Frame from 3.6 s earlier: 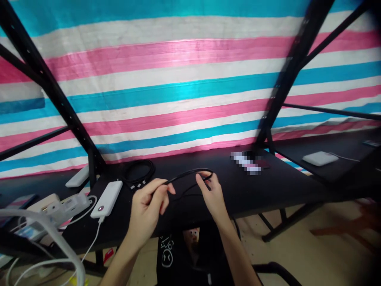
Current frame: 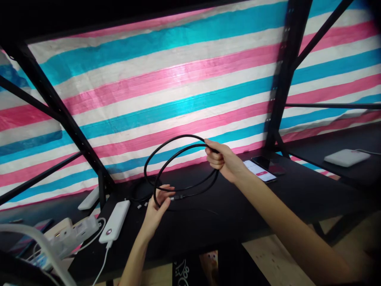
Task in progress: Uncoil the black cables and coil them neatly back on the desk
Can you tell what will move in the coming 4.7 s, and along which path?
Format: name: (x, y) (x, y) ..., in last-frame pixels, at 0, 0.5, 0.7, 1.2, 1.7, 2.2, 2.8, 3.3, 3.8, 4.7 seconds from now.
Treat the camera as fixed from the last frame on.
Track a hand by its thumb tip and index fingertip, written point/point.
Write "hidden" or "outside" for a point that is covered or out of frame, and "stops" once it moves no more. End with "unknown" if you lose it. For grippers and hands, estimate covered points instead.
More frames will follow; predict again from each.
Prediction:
black cable: (182, 167) (208, 140) (232, 130) (241, 131) (211, 153) (199, 167) (219, 176) (202, 178) (211, 195) (189, 213)
left hand: (171, 196)/(172, 191) (172, 202)/(172, 210) (162, 201)/(162, 209) (142, 193)/(144, 197) (148, 178)/(150, 194) (191, 184)/(187, 189) (187, 187)/(165, 168) (170, 172)/(161, 197) (155, 176)/(155, 200) (124, 198)/(131, 229)
right hand: (205, 139)/(209, 153) (252, 111)/(247, 128) (283, 112)/(276, 123) (307, 116)/(299, 132) (262, 140)/(258, 161) (216, 169)/(211, 165) (217, 168)/(210, 175) (211, 154)/(209, 153) (225, 166)/(213, 163) (273, 158)/(263, 157)

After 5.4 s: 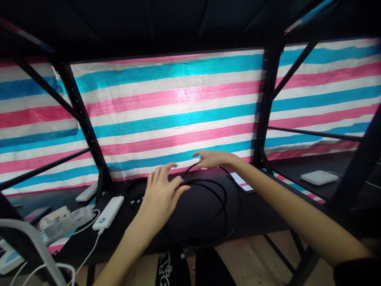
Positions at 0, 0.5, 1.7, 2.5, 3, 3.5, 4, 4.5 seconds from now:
black cable: (202, 207) (178, 186) (189, 201) (178, 198) (156, 217) (173, 211) (202, 229) (207, 234)
left hand: (187, 184)/(183, 185) (153, 168)/(156, 176) (173, 176)/(163, 192) (159, 182)/(160, 194) (144, 197)/(149, 198) (160, 199)/(160, 193) (177, 213)/(188, 197) (176, 212)/(176, 227)
right hand: (197, 167)/(191, 157) (182, 172)/(180, 166) (190, 177)/(186, 179) (189, 178)/(192, 181) (163, 191)/(161, 191) (187, 190)/(184, 183) (210, 209)/(200, 195) (222, 211)/(220, 201)

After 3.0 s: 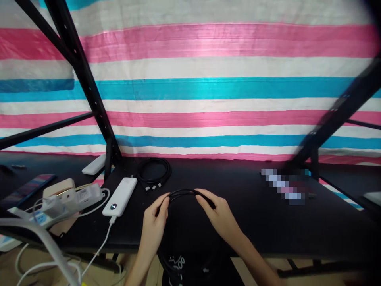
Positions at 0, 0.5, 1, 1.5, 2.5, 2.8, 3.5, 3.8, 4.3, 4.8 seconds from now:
black cable: (186, 226) (215, 229) outside outside (237, 224) (225, 196) (209, 170) stops
black cable: (154, 173) (154, 173) (154, 173) (154, 173) (154, 173) (154, 173) (154, 173) (154, 170) (148, 159) (177, 162)
left hand: (171, 199)/(173, 196) (196, 208)/(190, 193) (244, 259)/(265, 233) (267, 283)/outside (232, 229)/(214, 223) (220, 195)/(212, 198) (185, 174)/(183, 168) (167, 177)/(165, 176) (152, 157)/(153, 163) (186, 167)/(181, 177)
right hand: (198, 195)/(192, 191) (241, 205)/(231, 189) (317, 273)/(306, 248) outside/(330, 256) (265, 230)/(255, 218) (240, 195)/(238, 190) (232, 175)/(230, 172) (235, 175)/(232, 174) (238, 173)/(235, 172) (230, 174)/(227, 174)

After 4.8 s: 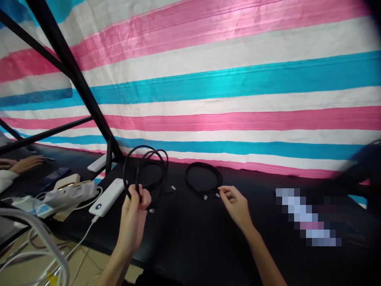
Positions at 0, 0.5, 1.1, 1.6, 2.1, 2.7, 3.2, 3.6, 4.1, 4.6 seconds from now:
black cable: (146, 175) (185, 192) (182, 216) (183, 234) outside outside outside (242, 279) (231, 260) (223, 269)
left hand: (138, 187)/(141, 195) (169, 208)/(177, 217) (150, 212)/(164, 220) (149, 228)/(149, 239) outside outside (132, 241)/(133, 247) (156, 246)/(158, 261) (202, 244)/(201, 242) (124, 222)/(131, 235)
right hand: (220, 191)/(219, 189) (200, 201)/(199, 201) (211, 221)/(207, 205) (268, 251)/(253, 239) outside/(259, 276) outside outside outside/(343, 277) outside/(260, 251) unknown

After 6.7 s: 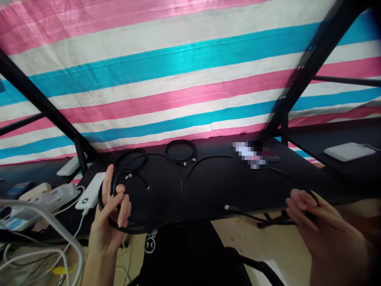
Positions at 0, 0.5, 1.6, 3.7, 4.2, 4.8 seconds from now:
black cable: (176, 184) (181, 185) (193, 196) (180, 196) (196, 223) (193, 186)
left hand: (126, 192)/(113, 168) (140, 197)/(150, 197) (207, 227)/(183, 232) (63, 162)/(76, 169) (80, 153)/(93, 163) (176, 141)/(179, 153)
right hand: (298, 203)/(310, 211) (292, 197)/(294, 195) (204, 198)/(197, 185) unknown

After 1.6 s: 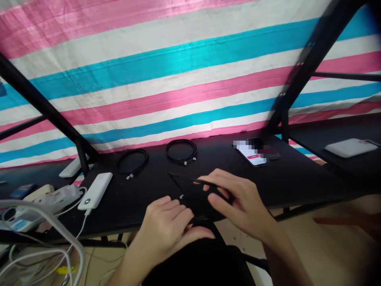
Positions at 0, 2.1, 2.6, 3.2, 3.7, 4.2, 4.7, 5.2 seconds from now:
black cable: (193, 195) (181, 195) (197, 221) (193, 184) (194, 185) (181, 150) (207, 146) (204, 162)
left hand: (208, 225)/(184, 230) (66, 164)/(78, 169) (81, 154)/(94, 163) (176, 140)/(179, 152) (185, 145)/(180, 154) (149, 173)/(148, 171) (172, 191)/(174, 187) (187, 177)/(183, 171)

